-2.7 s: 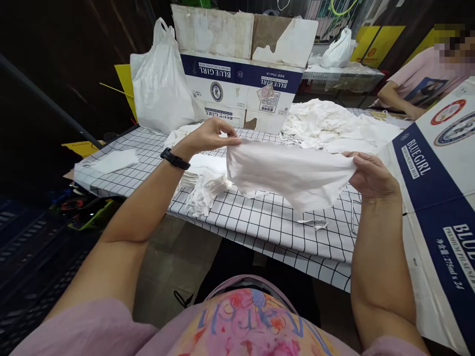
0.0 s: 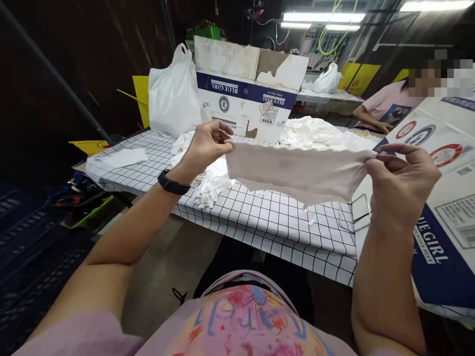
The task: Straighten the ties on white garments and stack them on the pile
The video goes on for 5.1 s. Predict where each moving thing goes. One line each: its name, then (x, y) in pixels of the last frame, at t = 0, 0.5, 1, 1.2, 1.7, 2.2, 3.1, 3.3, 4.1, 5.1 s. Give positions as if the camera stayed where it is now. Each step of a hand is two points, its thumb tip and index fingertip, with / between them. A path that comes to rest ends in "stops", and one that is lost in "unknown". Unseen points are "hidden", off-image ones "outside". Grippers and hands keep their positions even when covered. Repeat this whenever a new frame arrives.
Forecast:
white garment with straps: (297, 173) (320, 185) (285, 201) (276, 195) (275, 188) (272, 183) (276, 183) (275, 184) (281, 181) (278, 178)
left hand: (232, 148)/(234, 137) (201, 127)/(194, 107) (238, 169)/(239, 164) (247, 175)/(248, 172) (249, 172)/(254, 168) (299, 194)/(304, 190) (306, 207)/(310, 192) (307, 208)/(311, 193) (306, 225)/(313, 223) (300, 198)/(300, 201)

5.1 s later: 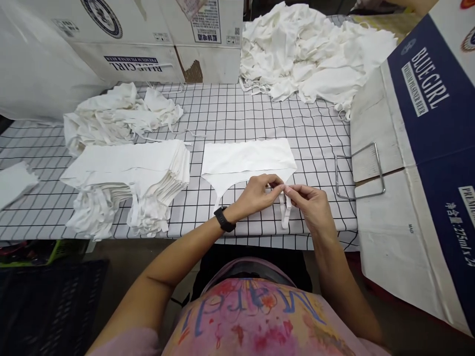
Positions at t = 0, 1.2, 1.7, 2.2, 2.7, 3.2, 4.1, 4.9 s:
left hand: (285, 186)/(285, 190) (264, 164)/(264, 169) stops
right hand: (284, 187)/(281, 189) (266, 168)/(267, 176) (264, 167)/(267, 174) (263, 169)/(268, 175) (262, 168)/(271, 174) (263, 166)/(269, 173) (271, 168)/(271, 172) (274, 187)/(277, 185)

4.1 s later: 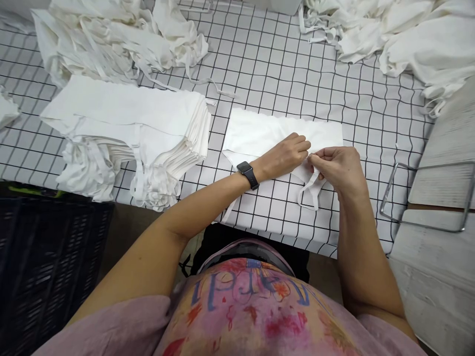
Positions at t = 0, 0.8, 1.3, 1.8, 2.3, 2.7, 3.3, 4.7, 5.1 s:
white garment with straps: (284, 135) (285, 141) (289, 150) (290, 160) (282, 169) (277, 179) (276, 182) (288, 152) (289, 147)
left hand: (305, 150)/(297, 165) (303, 154)/(297, 161) (275, 166)/(285, 151) (215, 227)/(215, 230) (218, 238)/(222, 247) (221, 266)/(232, 255) (224, 287)/(228, 290) (244, 167)/(250, 163) (250, 153)/(254, 156)
right hand: (312, 162)/(312, 167) (317, 191)/(315, 186) (326, 234)/(328, 216) (226, 238)/(227, 230) (203, 265)/(221, 271) (226, 249)/(225, 252) (241, 266)/(229, 256) (257, 198)/(256, 198) (260, 171)/(259, 175)

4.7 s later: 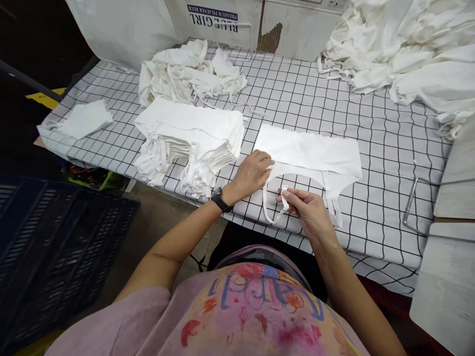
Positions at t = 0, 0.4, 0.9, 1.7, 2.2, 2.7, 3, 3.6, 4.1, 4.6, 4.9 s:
left hand: (269, 168)/(274, 166) (274, 158)/(277, 162) (285, 155)/(281, 158) (284, 158)/(281, 162) (284, 157)/(279, 166) (282, 158)/(278, 167) (282, 158)/(278, 166) (281, 158)/(279, 165) stops
right hand: (281, 191)/(279, 194) (285, 169)/(283, 175) (285, 161)/(284, 169) (283, 158)/(284, 168) (283, 159)/(285, 169) (284, 162)/(289, 171) (284, 161)/(289, 170) (282, 159)/(285, 168) (282, 160)/(284, 166) (285, 159)/(286, 167) (276, 175)/(276, 182)

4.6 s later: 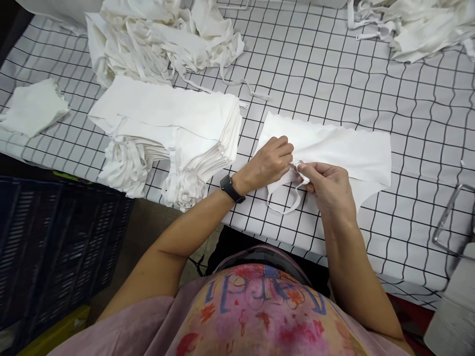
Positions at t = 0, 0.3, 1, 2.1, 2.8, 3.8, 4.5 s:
white garment with straps: (327, 150) (324, 153) (327, 155) (321, 151) (323, 152) hidden (382, 247)
left hand: (287, 158)/(283, 168) (287, 157)/(284, 165) (287, 150)/(291, 137) (273, 128)/(271, 102) (266, 130)/(272, 115) unknown
right hand: (296, 164)/(297, 174) (284, 187)/(283, 192) (372, 157)/(374, 139) (383, 138)/(384, 142) (397, 139)/(399, 135) unknown

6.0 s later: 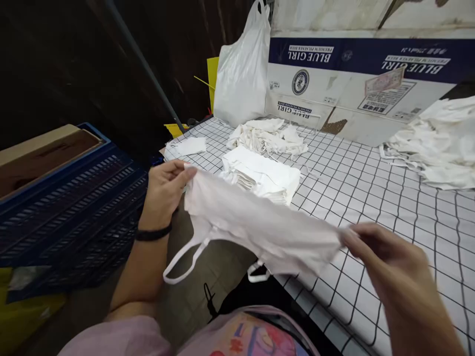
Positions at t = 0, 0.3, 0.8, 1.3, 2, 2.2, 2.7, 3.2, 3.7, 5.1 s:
white garment with straps: (260, 225) (254, 171) (260, 165) stops
white garment with straps: hidden hidden hidden hidden hidden hidden (280, 143) (289, 139) (318, 142) (416, 284)
left hand: (198, 169)/(195, 170) (226, 141)/(220, 144) (239, 145)/(236, 148) (240, 148)/(237, 148) (237, 156)/(238, 147) (237, 156)/(238, 153) (264, 149)/(266, 148) (290, 151)/(292, 149) (334, 113)/(323, 118) (452, 229)/(411, 229)
right hand: (326, 220)/(327, 218) (290, 173)/(294, 177) (294, 168)/(295, 173) (296, 170)/(296, 174) (283, 182)/(280, 174) (280, 187)/(278, 177) (292, 155)/(288, 150) (292, 146)/(291, 147) (340, 110)/(339, 113) outside

